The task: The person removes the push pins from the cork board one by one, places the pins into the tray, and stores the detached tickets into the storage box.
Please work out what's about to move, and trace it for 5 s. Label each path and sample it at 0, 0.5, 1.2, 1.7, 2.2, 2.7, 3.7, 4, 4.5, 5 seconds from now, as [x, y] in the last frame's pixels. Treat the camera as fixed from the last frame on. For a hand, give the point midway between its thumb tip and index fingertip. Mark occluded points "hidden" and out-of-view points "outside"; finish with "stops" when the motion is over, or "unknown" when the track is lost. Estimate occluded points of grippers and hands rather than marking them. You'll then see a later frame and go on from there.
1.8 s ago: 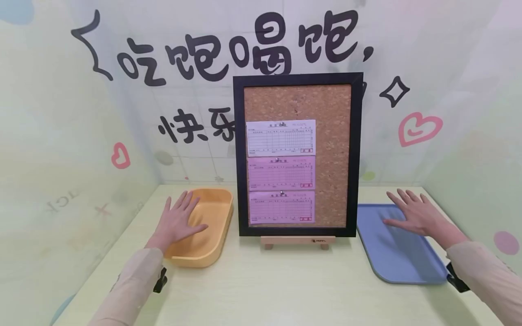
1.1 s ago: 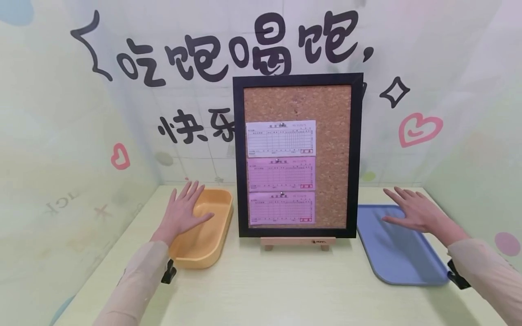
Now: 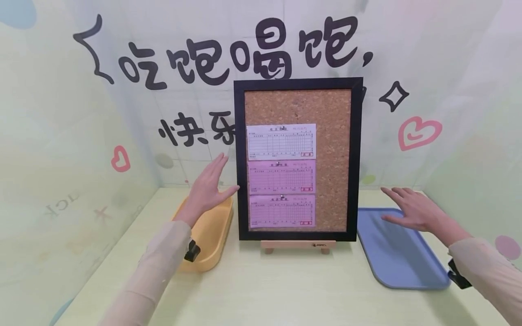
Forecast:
left hand: [226, 171] [234, 147] [236, 140] stops
right hand: [375, 203] [374, 199] [370, 197] [369, 193] [361, 178] [343, 169] [310, 152] [299, 146] [277, 139] [272, 133]

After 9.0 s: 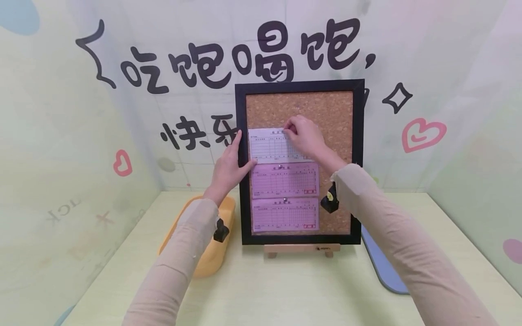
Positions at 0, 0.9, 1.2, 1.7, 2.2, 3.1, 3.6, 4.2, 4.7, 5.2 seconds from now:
small metal push pin: [285, 129] [285, 130] [285, 130] [285, 130] [285, 130] [300, 141] [301, 146] stops
left hand: [241, 145] [241, 146] [241, 146] [241, 146] [241, 146] [241, 146] [241, 146] [240, 141] [244, 132] [248, 131]
right hand: [278, 130] [278, 131] [278, 130] [278, 130] [279, 130] [293, 142] [294, 147] stops

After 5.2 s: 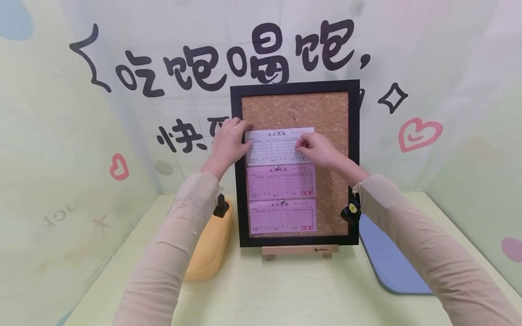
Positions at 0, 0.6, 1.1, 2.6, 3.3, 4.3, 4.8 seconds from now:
white paper ticket: [281, 147] [280, 147] [280, 147] [249, 157] [199, 193] [198, 221] [199, 225]
small metal push pin: [296, 149] [296, 148] [297, 148] [329, 180] [360, 198] [376, 220] [379, 233]
left hand: [244, 133] [243, 137] [242, 138] [208, 160] [160, 203] [167, 230] [170, 232]
right hand: [290, 149] [290, 149] [290, 150] [322, 182] [352, 199] [367, 220] [370, 233]

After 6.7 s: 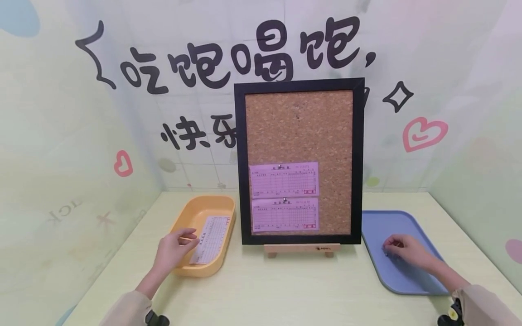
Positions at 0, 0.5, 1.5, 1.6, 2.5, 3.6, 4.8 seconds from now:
left hand: [190, 235] [208, 223] [240, 189] [241, 187] [245, 178] [245, 177] unknown
right hand: [376, 248] [374, 236] [357, 208] [356, 205] [312, 191] [281, 169] [274, 167]

